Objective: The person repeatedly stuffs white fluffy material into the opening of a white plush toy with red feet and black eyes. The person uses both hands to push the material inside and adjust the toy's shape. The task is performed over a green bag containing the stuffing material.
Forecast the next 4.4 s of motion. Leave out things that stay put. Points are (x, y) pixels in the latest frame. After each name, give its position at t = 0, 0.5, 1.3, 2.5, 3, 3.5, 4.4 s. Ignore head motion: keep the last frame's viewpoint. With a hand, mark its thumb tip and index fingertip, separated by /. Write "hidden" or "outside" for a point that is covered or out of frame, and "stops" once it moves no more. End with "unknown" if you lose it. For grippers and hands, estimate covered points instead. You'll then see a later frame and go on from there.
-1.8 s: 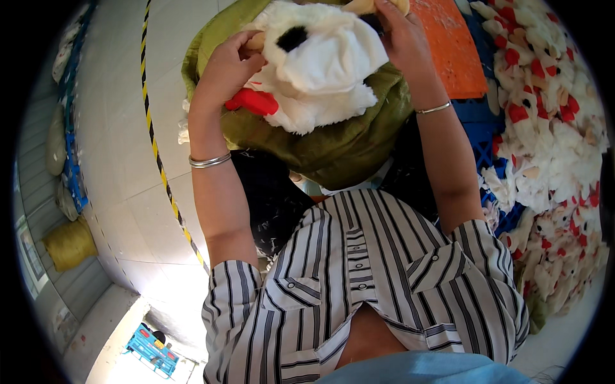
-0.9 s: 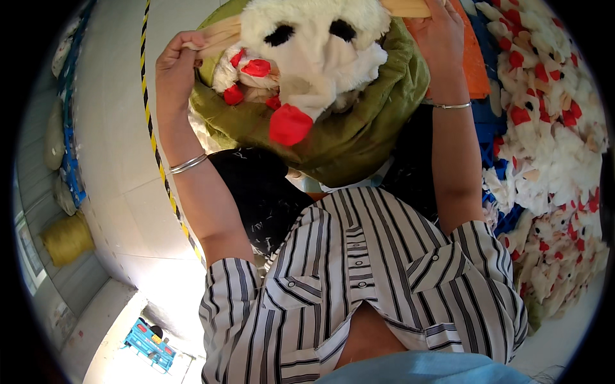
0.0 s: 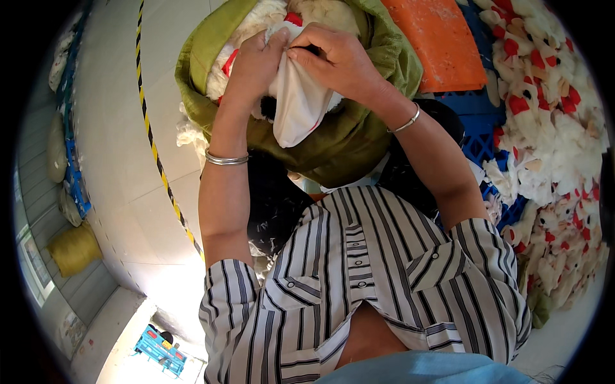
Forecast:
white plush lamb skin with red feet: (300, 84) (301, 77) (300, 70) (297, 66) (296, 65) (304, 80) (314, 48)
left hand: (286, 29)/(285, 39) (295, 38)/(293, 48) (267, 14)/(278, 23) (267, 22)/(274, 22) (274, 22)/(280, 31) (312, 81)/(307, 70) (301, 55)/(284, 42)
right hand: (294, 54)/(298, 45) (320, 36)/(328, 29) (347, 10)/(343, 33) (308, 60)/(302, 62) (308, 65)/(298, 73) outside (328, 23)/(324, 21)

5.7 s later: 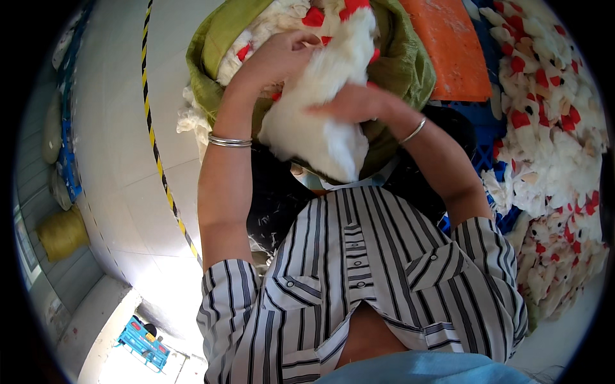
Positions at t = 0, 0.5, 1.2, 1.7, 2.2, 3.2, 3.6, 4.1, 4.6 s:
white plush lamb skin with red feet: hidden (322, 84) (364, 65) (321, 35) (309, 46) (338, 46) (332, 43) (301, 51) (304, 59)
left hand: (322, 52)/(317, 46) (275, 13)/(279, 11) (298, 22)/(306, 25) (260, 3)/(267, 0) (325, 34)/(319, 38) (273, 28)/(276, 16) (251, 13)/(249, 21) (197, 22)/(192, 33) (300, 30)/(277, 53)
right hand: (312, 100)/(326, 92) (341, 64)/(339, 50) outside (327, 46)/(325, 23) (302, 52)/(303, 16) outside outside outside outside

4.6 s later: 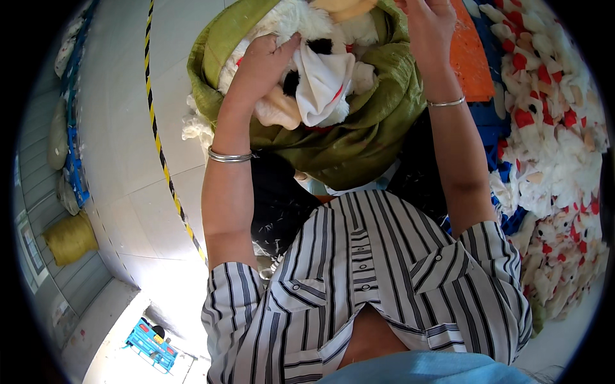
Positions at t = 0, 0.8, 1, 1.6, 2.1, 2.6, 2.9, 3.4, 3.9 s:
white plush lamb skin with red feet: (307, 69) (309, 73) (306, 77) (313, 78) (299, 67) (298, 69) (302, 70) (313, 73) (329, 52)
left hand: (303, 39)/(281, 62) (304, 49)/(311, 49) (298, 36)/(301, 38) (302, 15)/(307, 27) (264, 12)/(275, 16) (272, 14)/(280, 14) (278, 19)/(283, 16) (322, 60)/(304, 59) (305, 31)/(282, 16)
right hand: outside (349, 7)/(350, 14) outside/(366, 13) (331, 22)/(319, 31) (330, 30)/(321, 31) (313, 55)/(303, 47) (315, 59)/(313, 64) outside (365, 16)/(365, 11)

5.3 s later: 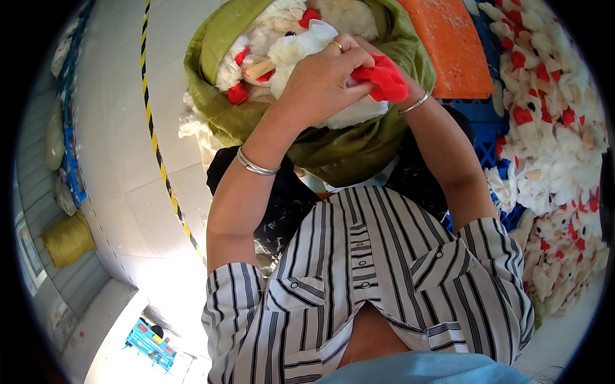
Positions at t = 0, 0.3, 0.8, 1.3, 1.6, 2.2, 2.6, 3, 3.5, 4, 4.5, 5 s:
white plush lamb skin with red feet: (332, 82) (329, 78) (334, 77) (325, 77) (337, 64) (323, 38) (299, 64) (453, 4) hidden hidden hidden hidden
bunch of white plush skins: hidden hidden hidden hidden hidden hidden hidden (313, 48) (313, 48) (301, 40) (318, 87) (307, 91)
left hand: (369, 85)/(368, 62) (316, 28)/(307, 26) (317, 33)/(320, 22) (288, 31)/(286, 28) (264, 60)/(264, 45) (153, 53)/(153, 39) (226, 51)/(235, 32) (249, 26)/(269, 6) (276, 38)/(295, 26) (282, 64)/(296, 50) (274, 32)/(289, 27) (257, 32)/(272, 28)
right hand: (344, 71)/(334, 56) (346, 16)/(344, 6) (335, 29)/(325, 17) (340, 31)/(343, 21) outside outside (338, 56)/(332, 33) outside (334, 24)/(344, 10) (337, 47)/(339, 30) (355, 145)/(352, 136) (347, 99)/(351, 84)

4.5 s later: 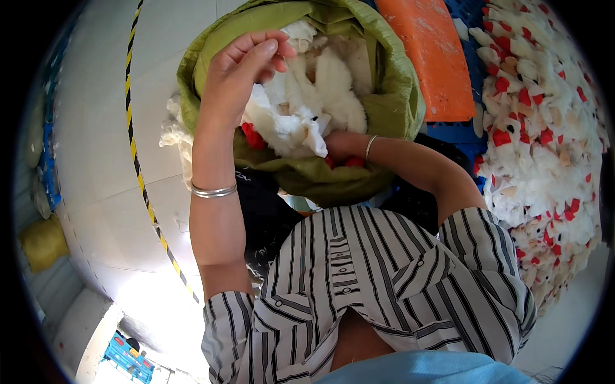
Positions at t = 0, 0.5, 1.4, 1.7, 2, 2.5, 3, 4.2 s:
bunch of white plush skins: (303, 101) (295, 105) (312, 106) (360, 135) (391, 163) (345, 156) (355, 151) (362, 120)
white plush lamb skin with red feet: hidden hidden hidden hidden hidden hidden (352, 167) (377, 173)
left hand: (274, 43)/(288, 39) (256, 41)/(271, 39) (275, 40)/(285, 40) (294, 51)/(292, 49) (309, 91)/(313, 67) (250, 75)/(253, 64) (342, 145)/(338, 140) (364, 144)/(368, 121)
right hand: (333, 160)/(330, 152) (329, 115)/(333, 101) (360, 112)/(356, 98) (421, 169)/(418, 139) (452, 196)/(458, 170) (373, 181)/(377, 165) (380, 218)/(384, 208) (396, 177)/(406, 142)

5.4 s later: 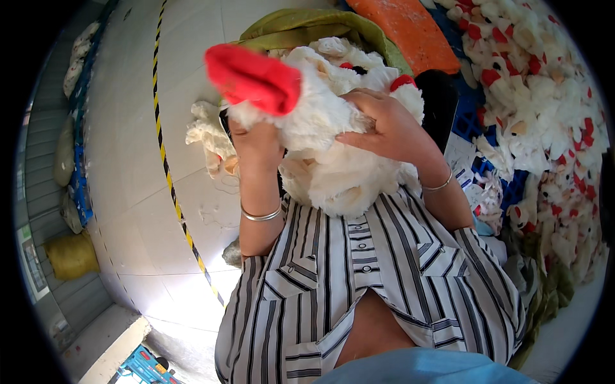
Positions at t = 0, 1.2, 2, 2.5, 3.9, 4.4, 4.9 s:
white plush lamb skin with red feet: (317, 125) (305, 161) (315, 86) (313, 82) (304, 102) (304, 103) (333, 80)
left hand: (274, 105)/(257, 79) (341, 87)/(338, 73) (159, 3)/outside (152, 60)/(175, 36) (284, 53)/(294, 54) (271, 50)/(285, 54) (296, 8)/(303, 16)
right hand: (345, 140)/(343, 104) (342, 175)/(337, 161) (354, 6)/outside (397, 12)/(393, 4) (316, 88)/(319, 75) (318, 103)/(313, 85) (359, 67)/(344, 68)

